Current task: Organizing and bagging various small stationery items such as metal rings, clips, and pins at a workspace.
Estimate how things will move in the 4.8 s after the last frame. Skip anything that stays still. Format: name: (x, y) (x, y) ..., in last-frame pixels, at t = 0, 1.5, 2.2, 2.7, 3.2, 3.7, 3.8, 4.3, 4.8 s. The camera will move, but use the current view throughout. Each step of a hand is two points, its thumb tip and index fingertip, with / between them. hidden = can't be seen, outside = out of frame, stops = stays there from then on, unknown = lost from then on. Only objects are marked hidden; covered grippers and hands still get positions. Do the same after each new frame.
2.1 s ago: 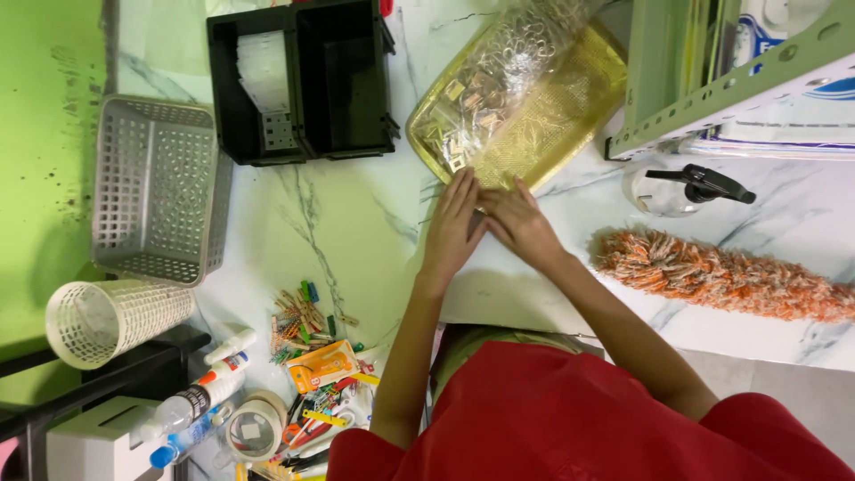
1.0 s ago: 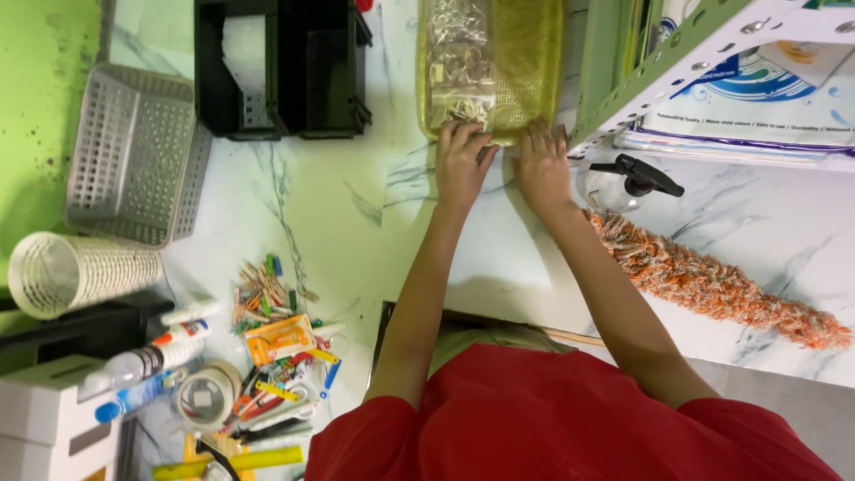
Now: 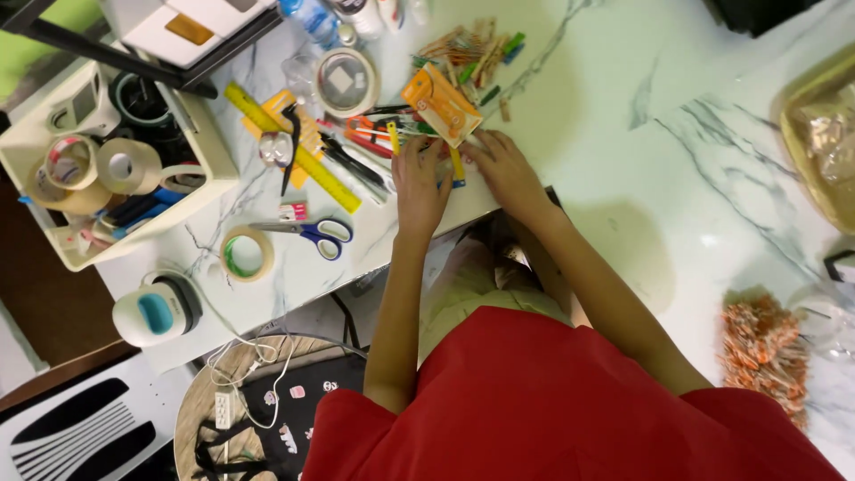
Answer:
small red and white clip packet: hidden hidden outside outside outside (404, 39) (396, 47) (342, 52) (333, 67)
orange blister package: (441, 104) (441, 104) (441, 104) (441, 104) (441, 104) (441, 104) (441, 104) (423, 62) (398, 75)
left hand: (449, 173)/(439, 142) outside outside outside outside (384, 35)/(392, 24) (370, 32)/(387, 32) (329, 59)/(334, 51) (337, 77)/(336, 82)
right hand: (483, 177)/(464, 149) outside outside outside outside (418, 46)/(417, 34) (407, 55)/(405, 46) (365, 52)/(369, 22) (338, 69)/(340, 52)

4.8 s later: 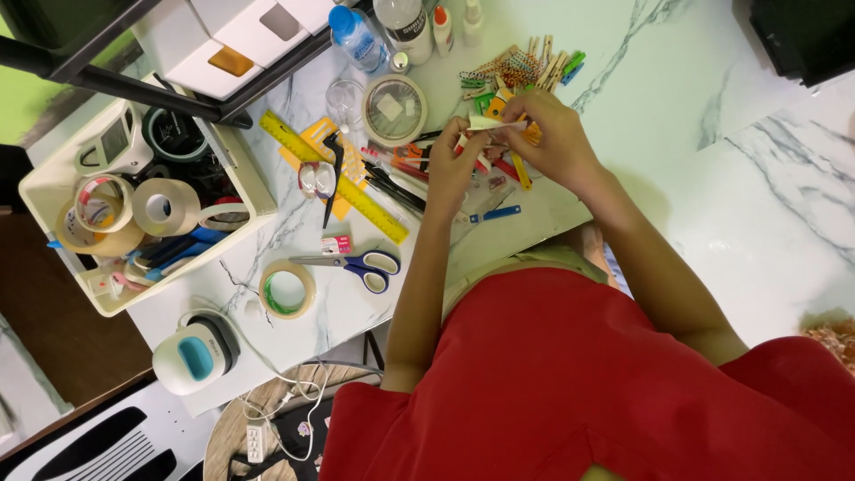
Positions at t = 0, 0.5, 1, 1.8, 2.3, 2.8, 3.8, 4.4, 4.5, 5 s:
small red and white clip packet: (489, 127) (492, 133) (487, 159) (478, 170) (459, 161) (452, 165) (455, 168) (446, 167) stops
orange blister package: (509, 118) (504, 114) (498, 110) (500, 123) (481, 138) stops
left hand: (483, 135)/(480, 139) (483, 135)/(501, 117) (479, 133)/(492, 120) (465, 129)/(484, 134) (428, 133)/(450, 131) (417, 135)/(441, 129) (416, 139)/(445, 131) (419, 142)/(447, 129) (420, 142)/(448, 130) (419, 137)/(452, 116)
right hand: (503, 133)/(512, 117) (505, 136)/(513, 130) (488, 148)/(489, 135) (482, 174)/(488, 176) (497, 107)/(500, 93) (489, 101)/(491, 82) (477, 138)/(471, 124) (465, 182)/(441, 172) (467, 179)/(453, 176) (460, 171)/(441, 162)

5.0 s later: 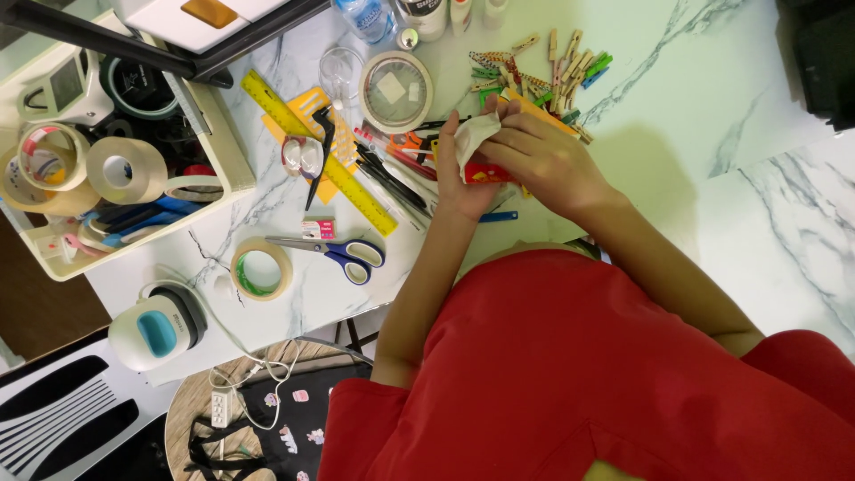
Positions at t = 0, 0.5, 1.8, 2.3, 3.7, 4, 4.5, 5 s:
small red and white clip packet: (480, 148) (477, 147) (515, 142) (509, 141) (478, 132) (474, 130) (477, 129) (471, 135)
bunch of striped paper clips: (497, 61) (497, 61) (497, 61) (497, 61) (491, 59) (495, 72) (511, 88) (477, 129)
left hand: (455, 115)/(495, 98) (456, 117)/(495, 87) (494, 122)/(510, 108) (485, 123)/(508, 115) (449, 121)/(479, 101) (443, 121)/(477, 100) (444, 120)/(479, 99) (451, 116)/(478, 105)
right hand: (500, 159)/(483, 146) (502, 165)/(490, 151) (520, 120)/(535, 103) (513, 146)/(512, 96) (501, 57)/(508, 51) (493, 77)/(500, 68) (514, 93)/(515, 81) (504, 147)/(479, 137)

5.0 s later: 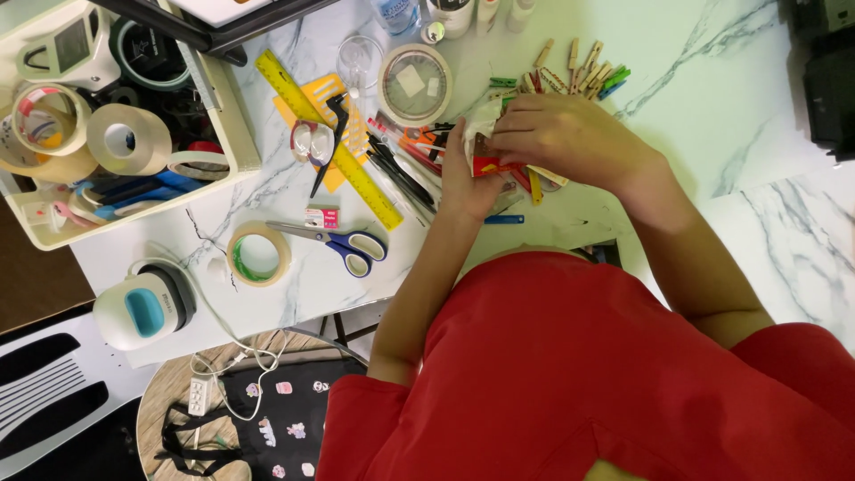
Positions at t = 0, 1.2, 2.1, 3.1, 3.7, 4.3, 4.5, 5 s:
small red and white clip packet: (482, 140) (491, 135) (486, 136) (496, 135) (496, 135) (493, 135) (492, 135) (504, 136)
orange blister package: (549, 170) (549, 170) (608, 56) (633, 67) stops
right hand: (518, 154)/(494, 142) (560, 79)/(558, 62) (607, 80)/(626, 21) (548, 92)/(556, 89) (510, 156)/(502, 142) (558, 108)/(564, 97) (558, 101)/(565, 97) (538, 147)/(542, 133)

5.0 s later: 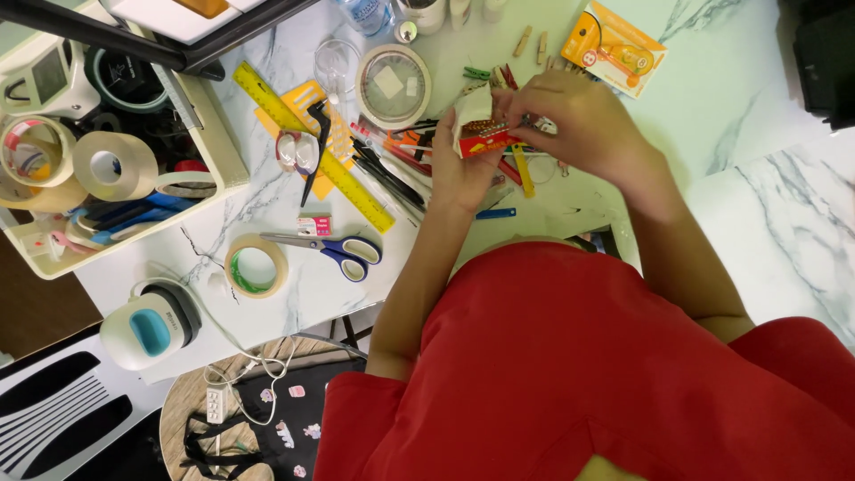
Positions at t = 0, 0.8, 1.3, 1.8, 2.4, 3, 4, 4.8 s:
small red and white clip packet: (484, 126) (634, 101) (669, 103) (663, 107) stops
bunch of striped paper clips: (485, 127) (615, 113) (649, 124) stops
bunch of colored paper clips: hidden hidden hidden hidden hidden (562, 137) (574, 90) (488, 127)
left hand: (453, 111)/(486, 92) (535, 67)/(552, 57) (542, 103)/(554, 76) (544, 73)/(549, 62) (546, 146)/(551, 127) (549, 128)/(547, 119) (559, 96)/(575, 88) (487, 90)/(504, 96)
right hand: (517, 134)/(520, 120) (663, 101)/(678, 88) (708, 96)/(727, 62) (607, 107)/(599, 99) (574, 126)/(565, 114) (578, 135)/(571, 119) (597, 91)/(602, 83) (563, 147)/(570, 137)

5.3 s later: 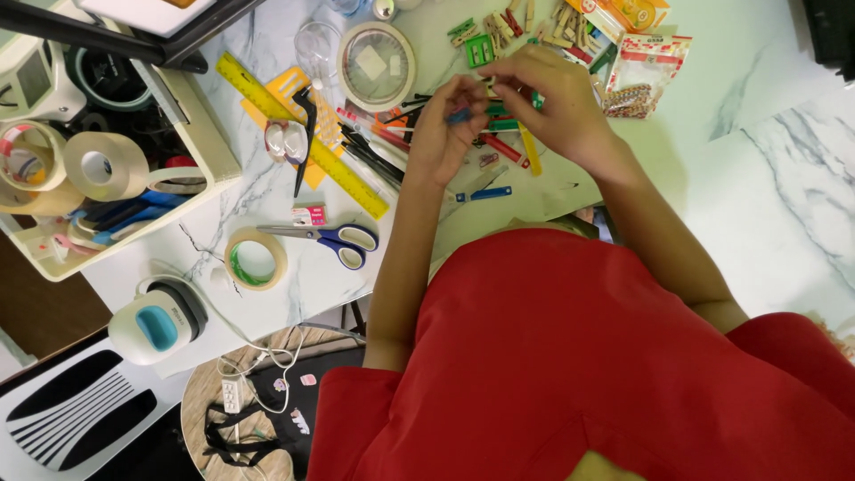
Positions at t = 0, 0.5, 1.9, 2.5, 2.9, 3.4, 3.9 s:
bunch of colored paper clips: (460, 116) (436, 130) (407, 139) (422, 142) (439, 134) (446, 138) (387, 153)
yellow paper fastener strip: (530, 151) (551, 161) (570, 132) hidden hidden hidden hidden
red paper fastener strip: (504, 148) (487, 108) (528, 90) hidden hidden hidden hidden
left hand: (453, 83)/(479, 83) (451, 130)/(447, 119) (389, 119)/(396, 130) (408, 115)/(426, 105) (433, 115)/(441, 121) (432, 104)/(460, 96) (374, 112)/(383, 136)
right hand: (497, 97)/(486, 76) (504, 122)/(494, 105) (464, 165)/(449, 135) (481, 136)/(475, 125) (493, 118)/(488, 108) (465, 141)/(447, 124) (465, 133)/(454, 116)

